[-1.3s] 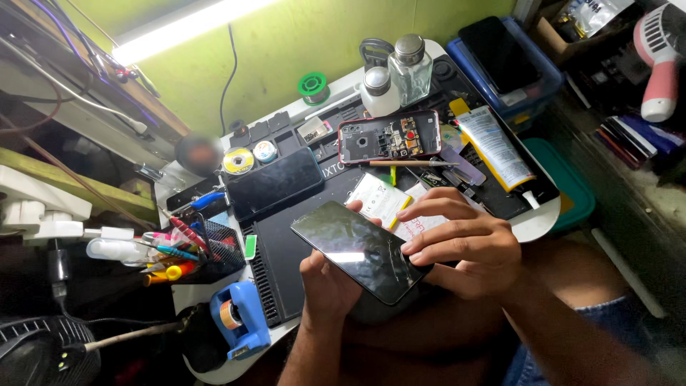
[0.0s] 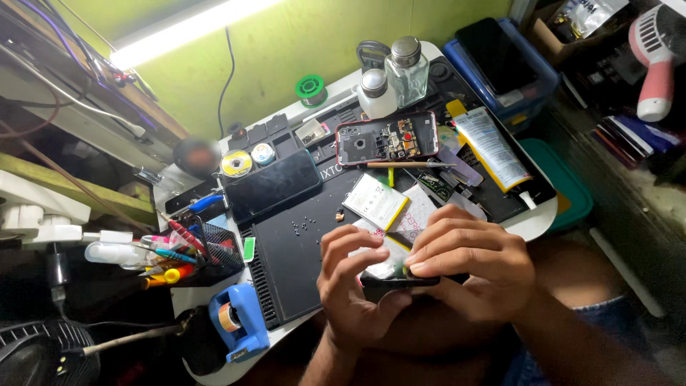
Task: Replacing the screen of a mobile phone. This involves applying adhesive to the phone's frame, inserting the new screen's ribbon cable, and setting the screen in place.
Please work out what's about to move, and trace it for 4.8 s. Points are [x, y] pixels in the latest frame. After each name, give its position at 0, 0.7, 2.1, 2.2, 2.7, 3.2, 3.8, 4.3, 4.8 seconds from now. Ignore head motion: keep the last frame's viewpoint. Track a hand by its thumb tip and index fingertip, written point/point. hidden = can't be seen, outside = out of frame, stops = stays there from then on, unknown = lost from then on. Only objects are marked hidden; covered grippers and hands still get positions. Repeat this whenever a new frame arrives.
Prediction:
black phone screen and frame assembly with ribbon cables: [405, 274] [394, 254] [398, 260] [398, 259] [391, 251] [394, 251] [383, 250] [383, 243] [391, 222]
left hand: [403, 299]/[376, 251] [347, 276]/[347, 261] [402, 280]/[374, 266] [401, 279]/[374, 267] [381, 275]/[356, 262] [381, 275]/[355, 264] [353, 271]/[339, 260] [342, 261]/[335, 255] [339, 242]/[347, 232]
right hand: [419, 285]/[416, 272] [420, 251]/[422, 244] [405, 272]/[416, 262] [405, 272]/[417, 263] [441, 271]/[441, 241] [444, 263]/[447, 245] [445, 247]/[440, 229] [447, 249]/[434, 212] [449, 211]/[448, 207]

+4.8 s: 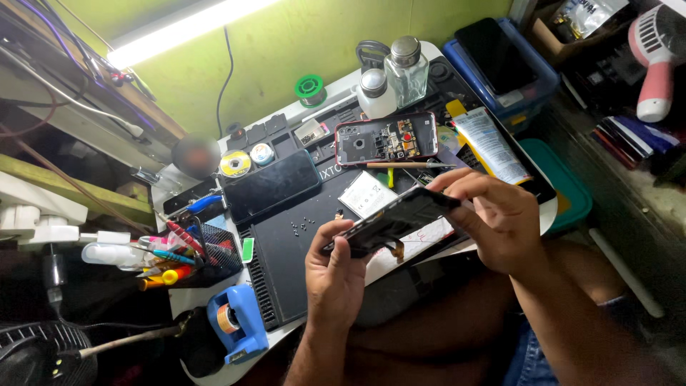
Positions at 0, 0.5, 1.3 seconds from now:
black phone screen and frame assembly with ribbon cables: [390, 222] [381, 201] [379, 228]
left hand: [338, 242]/[346, 232] [360, 235]/[365, 215] [386, 259]/[361, 209]
right hand: [448, 211]/[447, 207] [438, 207]/[412, 195] [411, 239]/[392, 223]

